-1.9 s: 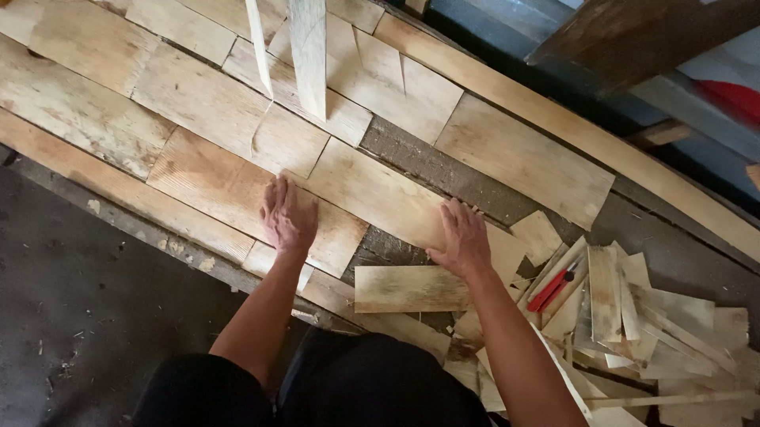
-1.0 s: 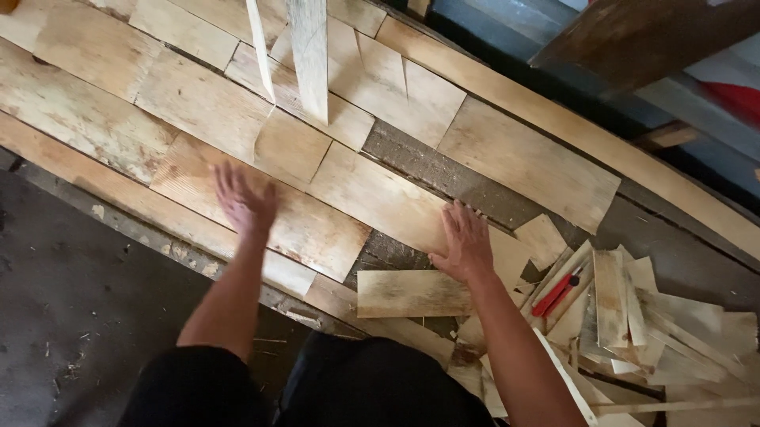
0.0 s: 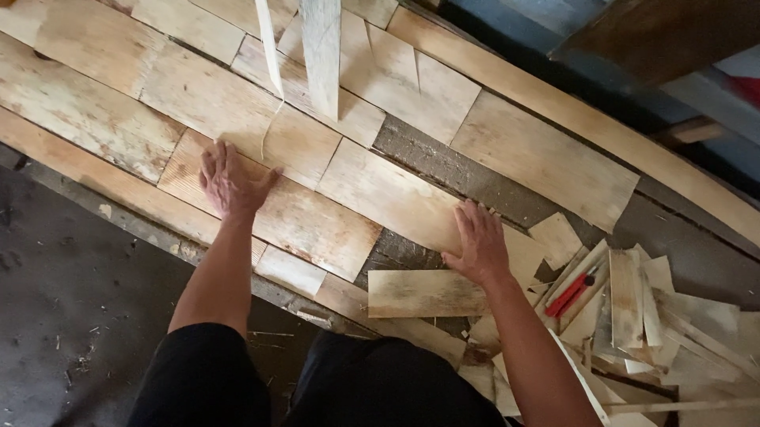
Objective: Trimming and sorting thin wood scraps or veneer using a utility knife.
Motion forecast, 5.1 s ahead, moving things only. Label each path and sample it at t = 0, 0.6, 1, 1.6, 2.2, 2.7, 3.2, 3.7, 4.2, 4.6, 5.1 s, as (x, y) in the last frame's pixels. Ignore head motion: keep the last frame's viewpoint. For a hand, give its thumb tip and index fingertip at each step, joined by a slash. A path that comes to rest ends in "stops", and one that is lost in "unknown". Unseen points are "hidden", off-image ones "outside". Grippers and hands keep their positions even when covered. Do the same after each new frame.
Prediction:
stained rectangular veneer piece: (426, 293) (426, 293) (426, 293) (438, 307) (455, 297) (460, 187) stops
left hand: (284, 172)/(224, 142) (283, 173)/(230, 142) (278, 174)/(217, 138) (356, 324)/(357, 320) (370, 304)/(369, 299) (381, 175)/(383, 163) (377, 167)/(381, 159) stops
right hand: (446, 255)/(459, 206) (446, 257)/(462, 207) (460, 268)/(473, 223) (505, 316)/(515, 301) (522, 319)/(530, 311) (504, 232)/(515, 228) (494, 232)/(507, 225) (493, 232)/(511, 218) (495, 232)/(514, 218) (505, 235)/(513, 217) (517, 242)/(524, 222)

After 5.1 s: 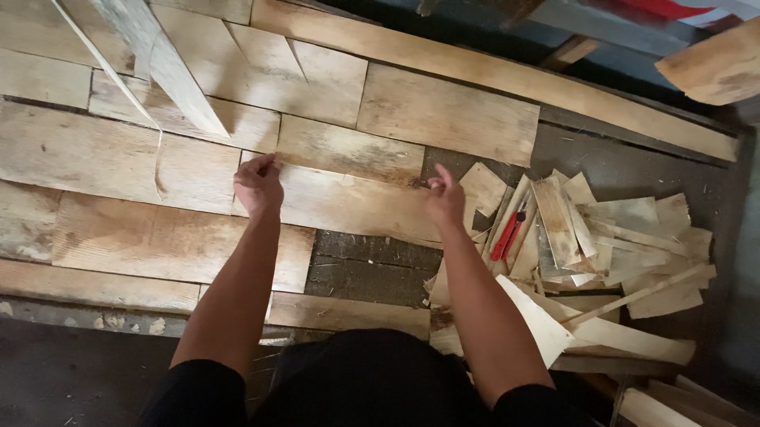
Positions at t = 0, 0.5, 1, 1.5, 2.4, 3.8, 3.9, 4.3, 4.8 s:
red utility knife: (508, 232) (513, 223) (513, 221) (513, 222) (518, 215) (294, 157) stops
left hand: (278, 162)/(273, 156) (309, 177)/(307, 174) (301, 166)/(300, 169) (310, 167)/(312, 170) (306, 168)/(308, 169) (303, 170)/(306, 175) (302, 169)/(306, 174) (304, 165)/(309, 174) (308, 168)/(308, 167)
right hand: (436, 188)/(438, 167) (496, 228)/(521, 217) (493, 231)/(518, 219) (496, 232)/(504, 228) (523, 223)/(528, 224) (324, 163)/(309, 152) (320, 161)/(310, 153) (307, 167)/(308, 160) (313, 168)/(310, 156)

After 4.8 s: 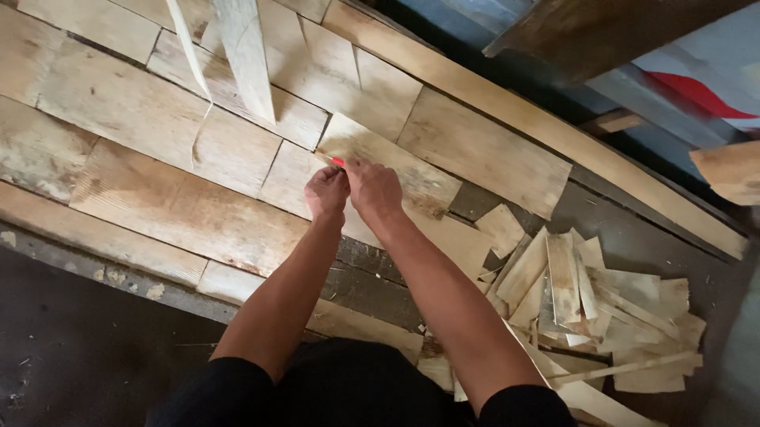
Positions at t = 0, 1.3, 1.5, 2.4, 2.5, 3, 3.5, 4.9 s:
stained rectangular veneer piece: (392, 166) (414, 258) stops
red utility knife: (340, 163) (402, 207) (404, 210) (403, 222) (403, 224) (402, 233) (404, 243) (402, 292)
left hand: (345, 173)/(344, 171) (377, 301)/(392, 245) (377, 302)/(395, 245) (376, 301)/(395, 245) (377, 300)/(395, 243) (377, 303)/(393, 245) (381, 305)/(393, 246) (380, 298)/(395, 244)
right hand: (354, 175)/(354, 163) (396, 234)/(410, 203) (395, 236)/(410, 205) (397, 254)/(409, 221) (395, 254)/(409, 223) (397, 262)/(407, 230) (402, 279)/(410, 238) (401, 329)/(409, 286)

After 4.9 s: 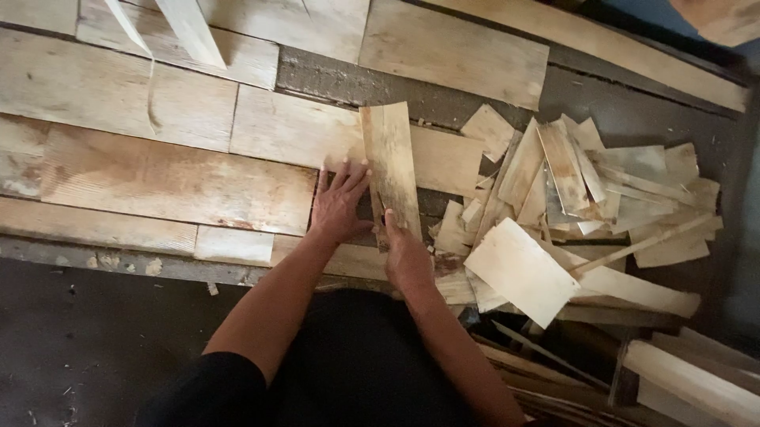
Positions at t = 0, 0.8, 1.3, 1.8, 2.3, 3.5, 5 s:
red utility knife: (387, 216) (387, 247) (388, 262) (387, 271) (389, 274) (366, 129) (368, 171)
left hand: (369, 229)/(369, 172) (366, 226)/(365, 169) (349, 203)/(365, 162) (368, 224)/(366, 163) (369, 224)/(366, 163) (361, 225)/(362, 166) (362, 226)/(360, 166)
right hand: (395, 250)/(393, 209) (391, 279)/(391, 238) (391, 293)/(392, 254) (388, 301)/(390, 264) (377, 302)/(393, 269) (368, 161)/(375, 118) (376, 201)/(376, 160)

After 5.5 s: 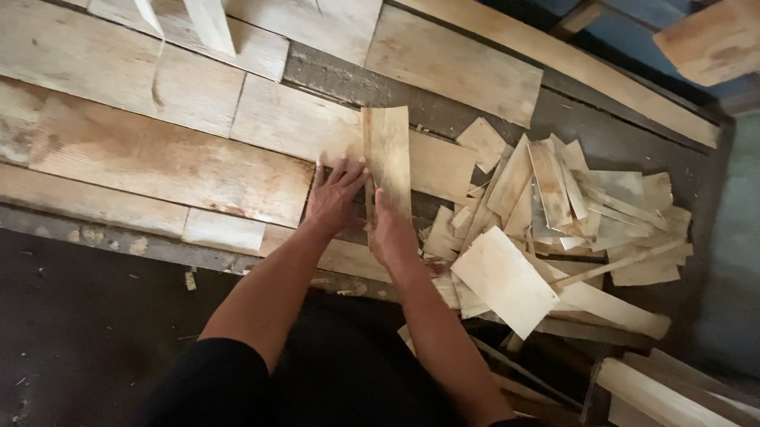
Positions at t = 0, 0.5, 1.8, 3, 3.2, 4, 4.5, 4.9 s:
stained rectangular veneer piece: (388, 176) (391, 178) (388, 179) (391, 186) (395, 188) (398, 173) (493, 137) (401, 141)
red utility knife: (378, 197) (380, 222) (382, 290) (457, 250) stops
thin narrow veneer strip: hidden hidden hidden (356, 164) (348, 185) (380, 214) (418, 224) (418, 224)
left hand: (360, 229)/(367, 171) (363, 224)/(369, 171) (363, 227)/(374, 175) (361, 216)/(357, 215) (361, 227)/(356, 229) (380, 230)/(385, 235) (392, 228)/(380, 229) (330, 135)/(329, 132)
right hand: (380, 223)/(382, 187) (384, 252)/(384, 214) (370, 318)/(387, 281) (396, 239)/(411, 214) (406, 230)/(429, 207) (422, 231)/(426, 201) (555, 194)/(563, 188) (477, 154)/(486, 148)

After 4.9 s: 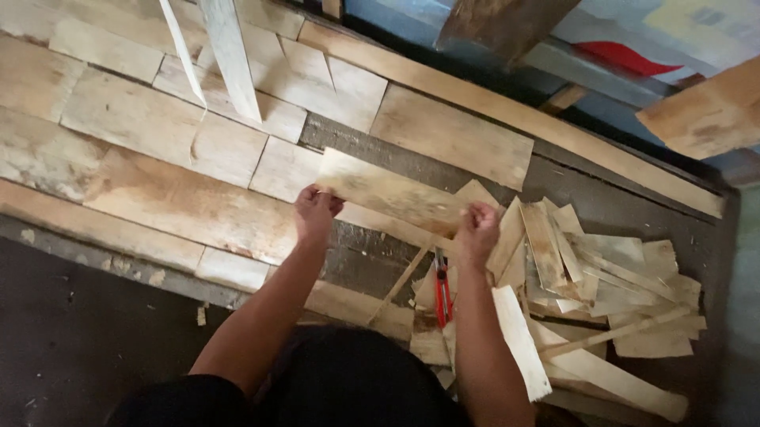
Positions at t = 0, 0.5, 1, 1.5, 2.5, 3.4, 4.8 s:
stained rectangular veneer piece: (392, 195) (365, 157) (363, 147) (361, 146) (362, 143) (364, 146) (365, 152)
red utility knife: (442, 292) (442, 292) (442, 292) (442, 292) hidden hidden (451, 274)
left hand: (328, 188)/(327, 185) (289, 157)/(283, 152) (289, 157)/(295, 135) (294, 159)/(295, 135) (315, 145)/(303, 135) (315, 143)/(318, 123) (359, 160)/(355, 146)
right hand: (463, 209)/(473, 204) (424, 180)/(432, 175) (419, 169)/(429, 167) (422, 170)/(427, 166) (407, 172)/(429, 155) (407, 171)/(429, 156) (445, 291)/(457, 275)

